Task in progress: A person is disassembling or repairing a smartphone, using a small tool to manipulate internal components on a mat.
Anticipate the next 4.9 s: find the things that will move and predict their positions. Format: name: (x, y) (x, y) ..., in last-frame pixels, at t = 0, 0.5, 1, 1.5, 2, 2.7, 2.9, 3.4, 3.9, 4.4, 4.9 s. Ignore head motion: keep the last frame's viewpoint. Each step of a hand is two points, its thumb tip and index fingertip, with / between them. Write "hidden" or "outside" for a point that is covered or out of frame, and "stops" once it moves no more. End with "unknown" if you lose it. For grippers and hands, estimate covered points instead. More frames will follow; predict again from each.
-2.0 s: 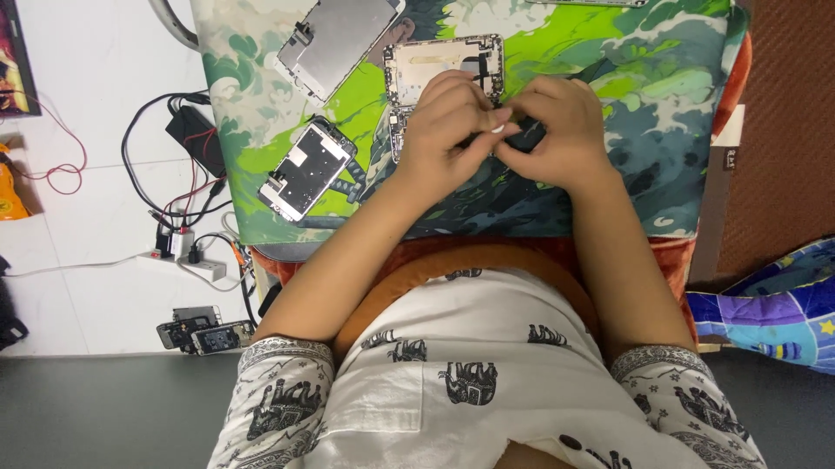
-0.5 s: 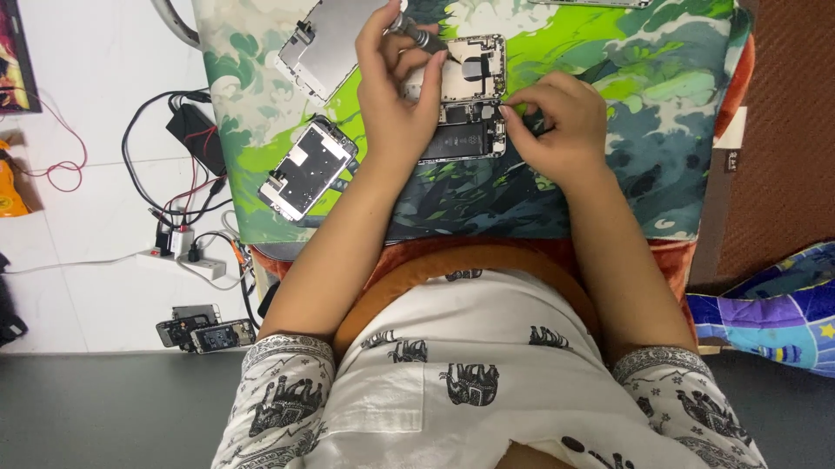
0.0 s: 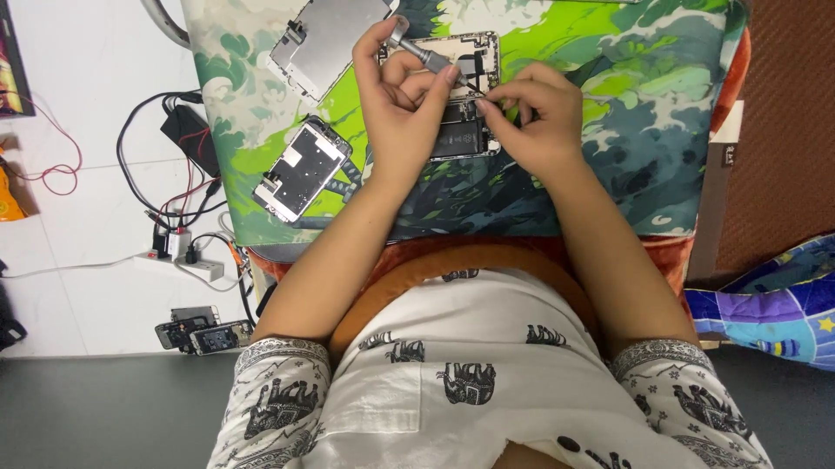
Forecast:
gray precision screwdriver: (429, 57) (432, 59) (432, 60) (428, 62) (487, 107) (506, 128) (512, 135) (507, 136) (506, 118) (398, 60) (406, 67)
left hand: (449, 78)/(391, 25) (453, 82)/(396, 27) (452, 84)/(397, 29) (446, 84)/(387, 28) (494, 130)/(491, 82) (502, 138)/(523, 113) (530, 137)/(514, 135) (525, 139)/(513, 135) (511, 131)/(522, 93) (409, 77)/(363, 24) (422, 92)/(392, 42)
right hand: (482, 106)/(490, 99) (485, 108)/(489, 100) (482, 114)/(490, 94) (515, 93)/(518, 86) (503, 114)/(508, 105) (510, 115)/(516, 105) (497, 126)/(510, 103) (504, 126)/(512, 103) (505, 120)/(518, 102) (502, 108)/(509, 106) (498, 112)/(509, 104)

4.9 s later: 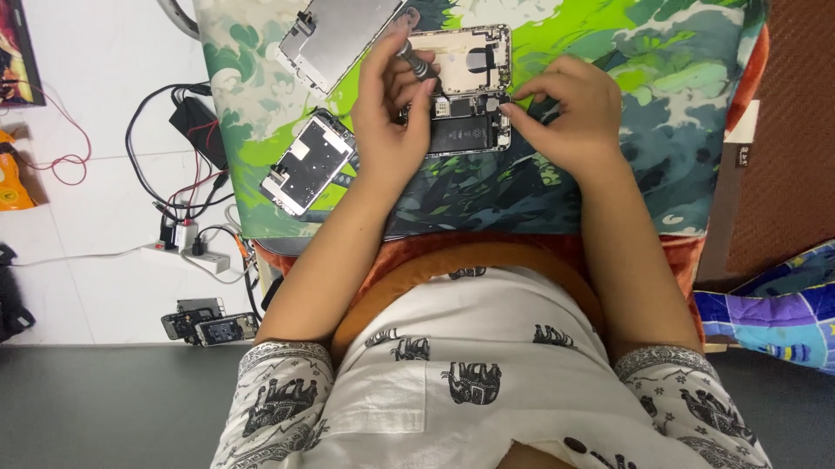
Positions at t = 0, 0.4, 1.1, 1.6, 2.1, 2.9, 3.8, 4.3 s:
gray precision screwdriver: (417, 63) (421, 66) (419, 65) (429, 86) (440, 108) (423, 68) stops
left hand: (432, 88)/(404, 36) (435, 89)/(410, 37) (434, 90)/(407, 40) (442, 112)/(459, 72) (441, 117)/(452, 67) (437, 88)/(410, 36) stops

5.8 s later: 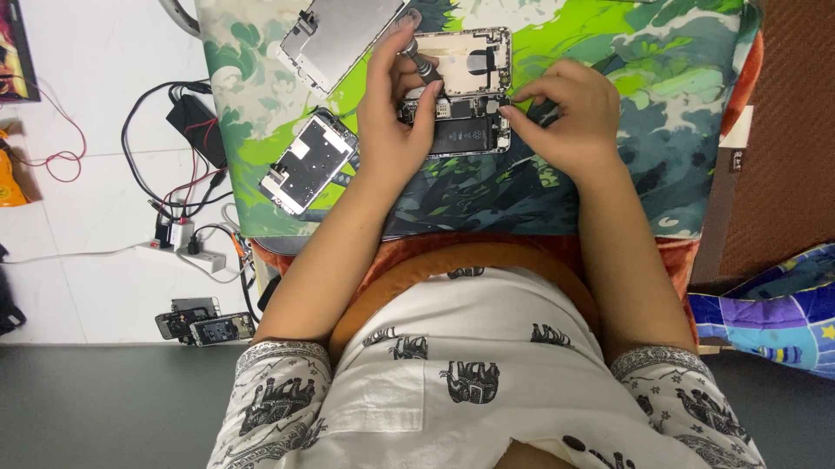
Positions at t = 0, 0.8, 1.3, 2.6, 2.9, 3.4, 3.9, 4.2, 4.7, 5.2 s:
gray precision screwdriver: (424, 66) (445, 86) hidden (431, 69) (431, 69) (426, 69) (430, 69) (427, 68) (449, 81) (442, 79)
left hand: (436, 86)/(410, 36) (443, 101)/(440, 60) (452, 128)/(475, 95) (444, 90)/(423, 38) (445, 89)/(422, 38) (442, 89)/(415, 37) (444, 90)/(421, 37) (441, 89)/(417, 38) (468, 106)/(435, 48) (461, 100)/(424, 46)
right hand: (509, 111)/(520, 102) (509, 110)/(522, 102) (507, 110)/(520, 102) (509, 108)/(519, 102) (509, 110)/(521, 102) (508, 111)/(520, 103) (508, 110)/(520, 100) (509, 110)/(519, 102) (481, 123)/(489, 106) (501, 112)/(506, 109)

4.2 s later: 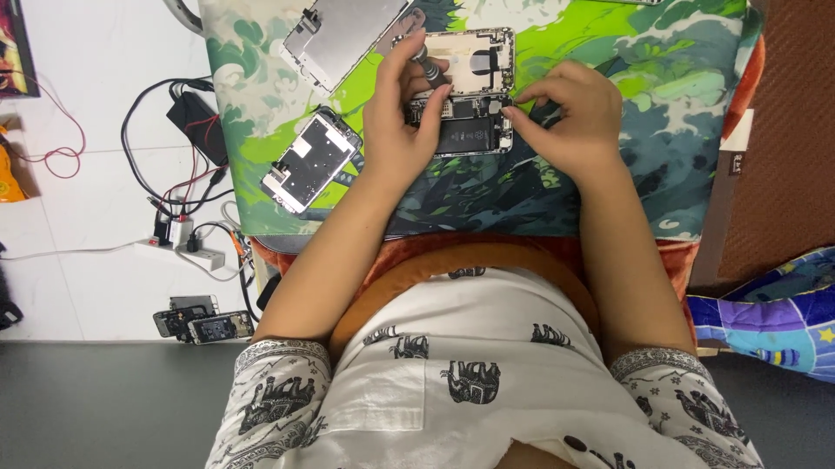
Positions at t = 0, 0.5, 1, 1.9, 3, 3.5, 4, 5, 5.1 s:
gray precision screwdriver: (431, 69) (452, 82) (446, 80) (456, 70) (480, 107) (452, 67) (468, 79) stops
left hand: (444, 89)/(421, 39) (471, 107)/(439, 49) (464, 101)/(428, 47) (469, 89)/(449, 36) (477, 121)/(491, 72) (463, 86)/(442, 33) (479, 100)/(460, 49) (473, 102)/(457, 54) (474, 102)/(463, 57)
right hand: (511, 112)/(522, 103) (484, 124)/(492, 107) (503, 113)/(508, 111) (509, 111)/(514, 102) (513, 107)/(516, 101) (511, 109)/(515, 104) (494, 118)/(498, 111) (519, 103)/(525, 100) (522, 99)/(527, 97)

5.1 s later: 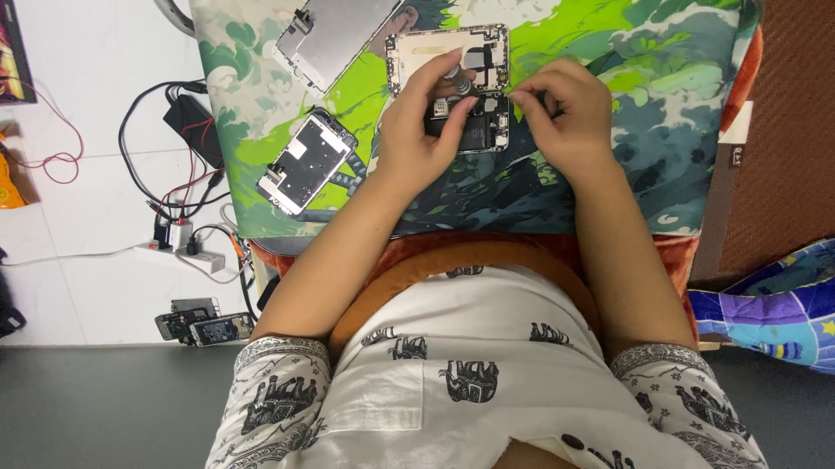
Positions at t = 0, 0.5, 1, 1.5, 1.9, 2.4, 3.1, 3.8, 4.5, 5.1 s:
gray precision screwdriver: (459, 81) (464, 84) (470, 89) (477, 93) (445, 85) (471, 95) (450, 88) (471, 108) hidden hidden
left hand: (469, 100)/(456, 55) (473, 104)/(463, 58) (464, 145)/(500, 105) (479, 110)/(482, 66) (459, 109)/(426, 52) (480, 115)/(456, 64) (464, 113)/(433, 55) (476, 127)/(464, 79) (477, 150)/(519, 122) (495, 155)/(523, 118)
right hand: (517, 97)/(521, 95) (511, 105)/(515, 100) (509, 106)/(513, 101) (514, 103)/(519, 100) (512, 128)/(519, 121) (502, 130)/(507, 121) (522, 112)/(523, 105) (511, 111)/(518, 107) (518, 118)/(524, 109) (516, 119)/(519, 112)

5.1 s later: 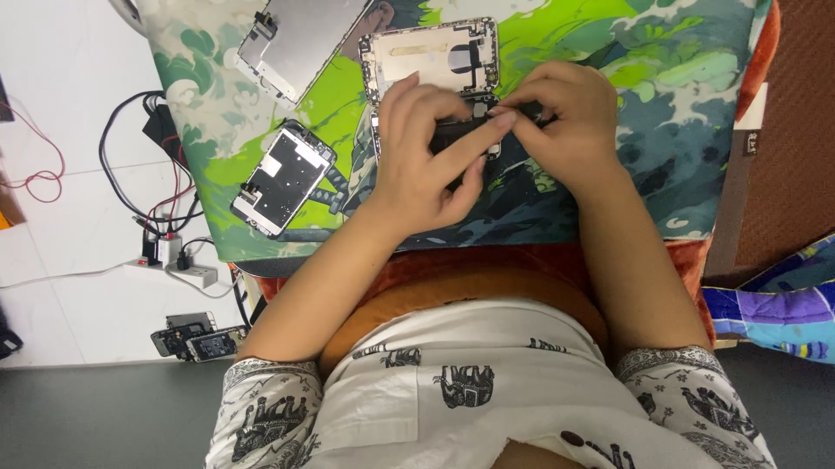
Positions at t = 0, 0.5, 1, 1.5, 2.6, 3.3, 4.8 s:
gray precision screwdriver: hidden (458, 101) (459, 105) (461, 102) (439, 100) (460, 107) (471, 112)
left hand: (481, 155)/(506, 117) (464, 123)/(450, 70) (464, 128)/(454, 77) (467, 123)/(452, 73) (452, 118)/(423, 72) (467, 130)/(460, 83) (469, 127)/(484, 81)
right hand: (504, 117)/(506, 110) (505, 108)/(513, 103) (502, 110)/(510, 107) (499, 117)/(507, 110) (491, 129)/(495, 123) (493, 137)/(506, 132) (480, 148)/(495, 147)

